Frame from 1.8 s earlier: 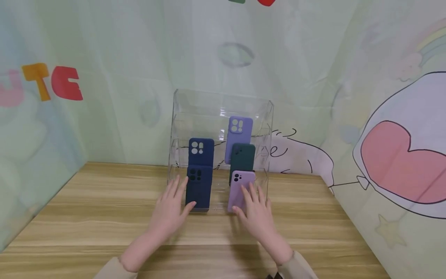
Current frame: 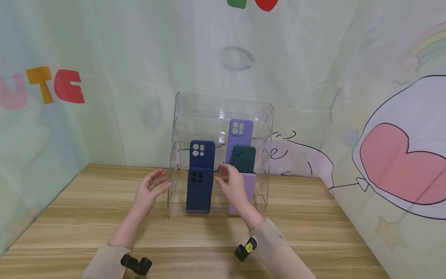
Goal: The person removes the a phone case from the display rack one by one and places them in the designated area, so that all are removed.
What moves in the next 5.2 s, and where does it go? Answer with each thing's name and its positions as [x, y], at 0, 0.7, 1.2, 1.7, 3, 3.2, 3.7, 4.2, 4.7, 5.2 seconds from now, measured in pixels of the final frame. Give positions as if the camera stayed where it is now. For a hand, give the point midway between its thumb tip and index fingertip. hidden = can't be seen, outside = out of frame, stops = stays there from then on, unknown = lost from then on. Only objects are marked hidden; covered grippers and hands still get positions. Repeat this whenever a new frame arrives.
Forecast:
navy blue phone case: [199, 191] [199, 191] [199, 190] [199, 190] [185, 224] [181, 234] [171, 245] [166, 250] [164, 250] [161, 252]
left hand: [159, 175] [162, 183] [163, 188] stops
right hand: [209, 170] [204, 174] [203, 176] [202, 177] [190, 203] [187, 211] [179, 223] [174, 226] [172, 227] [172, 229]

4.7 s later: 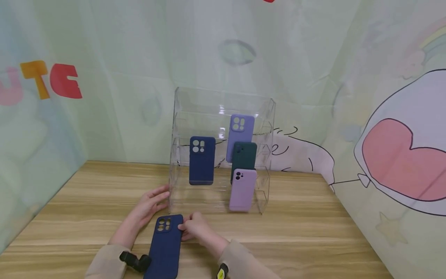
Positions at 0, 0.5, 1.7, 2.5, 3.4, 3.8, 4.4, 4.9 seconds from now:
navy blue phone case: [202, 160] [202, 160] [202, 160] [202, 161] [202, 161] [203, 155] [204, 164] [200, 194]
right hand: [172, 224] [172, 226] [199, 158] [205, 143] [205, 147] [207, 143] [208, 147] [204, 173]

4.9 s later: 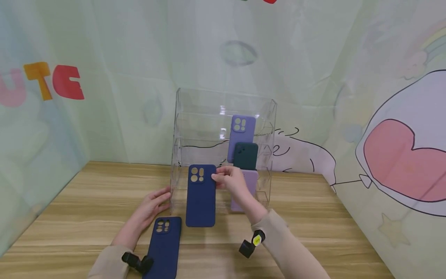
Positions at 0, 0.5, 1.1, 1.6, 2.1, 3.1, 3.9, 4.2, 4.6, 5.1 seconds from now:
navy blue phone case: [201, 195] [199, 221] [194, 241] [193, 245] stops
right hand: [205, 173] [202, 197] [198, 217] [197, 220] [196, 221] [197, 224] [207, 211] [213, 200] [226, 186] [240, 172]

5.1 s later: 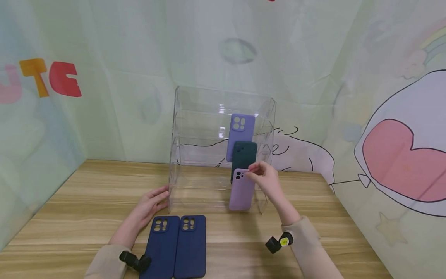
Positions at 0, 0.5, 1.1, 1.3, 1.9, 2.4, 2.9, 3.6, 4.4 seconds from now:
right hand: [239, 171] [244, 169] [244, 171] [244, 171] [244, 176] [245, 180] [245, 181] [248, 177] [242, 185]

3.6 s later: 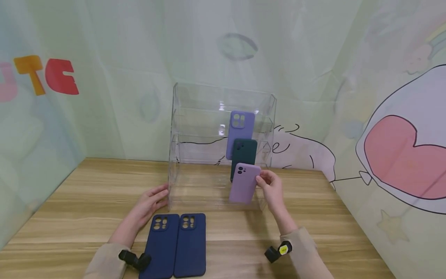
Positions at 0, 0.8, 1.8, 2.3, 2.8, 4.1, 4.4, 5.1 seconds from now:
light pink-purple phone case: [245, 183] [239, 196] [223, 232] [220, 239] [220, 241] stops
right hand: [248, 175] [242, 183] [224, 213] [221, 219] [219, 221] [220, 224] [227, 213] [246, 167]

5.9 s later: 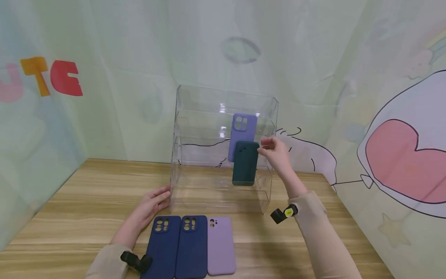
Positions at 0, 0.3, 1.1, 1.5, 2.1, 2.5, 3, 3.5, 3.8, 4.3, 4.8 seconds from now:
dark green phone case: [245, 163] [245, 163] [245, 164] [244, 165] [245, 164] [248, 158] [248, 169] [249, 188] [248, 199] [249, 219] [248, 235]
right hand: [251, 145] [247, 145] [247, 150] [247, 154] [247, 153] [251, 149] [251, 156] [252, 172] [249, 183] [248, 201] [245, 216]

